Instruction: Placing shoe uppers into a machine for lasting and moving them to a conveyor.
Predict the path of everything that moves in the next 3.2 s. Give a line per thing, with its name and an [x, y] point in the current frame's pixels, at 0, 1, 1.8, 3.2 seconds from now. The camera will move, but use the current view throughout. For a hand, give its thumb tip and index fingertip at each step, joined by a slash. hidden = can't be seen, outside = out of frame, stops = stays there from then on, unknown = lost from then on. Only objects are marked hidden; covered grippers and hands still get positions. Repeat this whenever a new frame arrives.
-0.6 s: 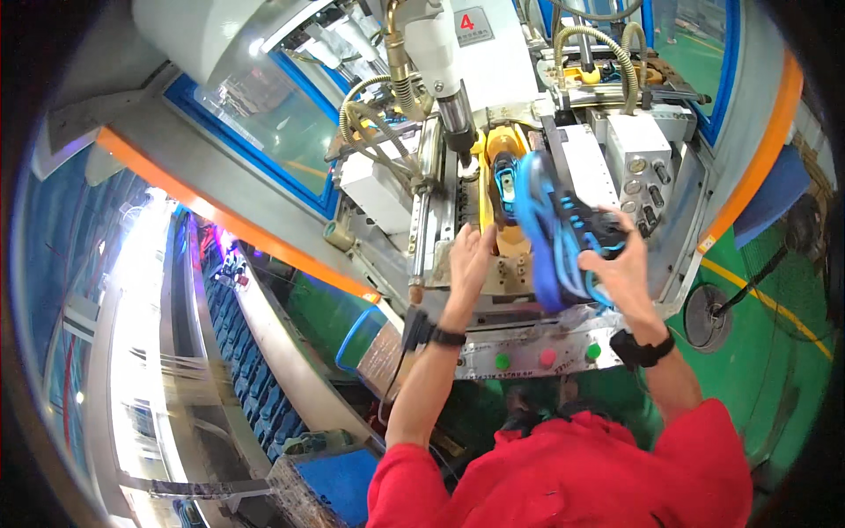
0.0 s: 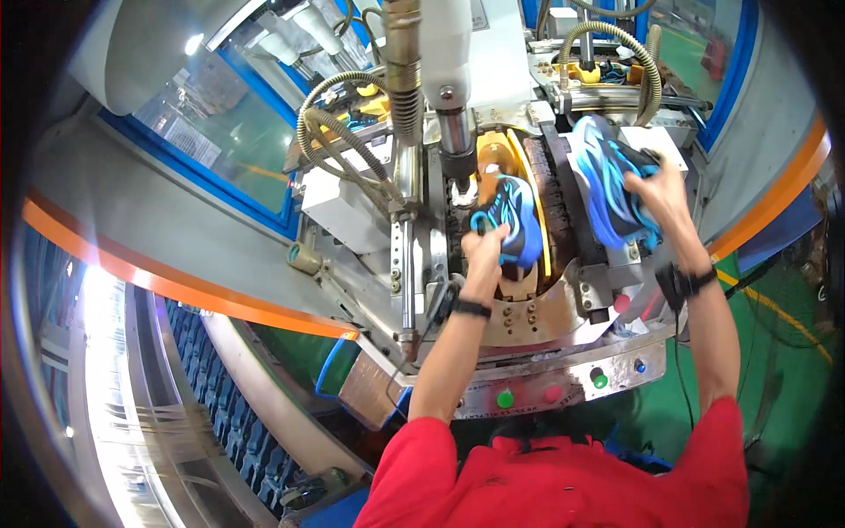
blue and black sneaker: [615, 182] [506, 216] hidden hidden
blue and black sneaker: [511, 222] [436, 500] outside hidden
left hand: [507, 229]/[500, 228] [455, 514]/[447, 505] outside outside
right hand: [629, 183]/[642, 159] [482, 378]/[479, 377] outside unknown

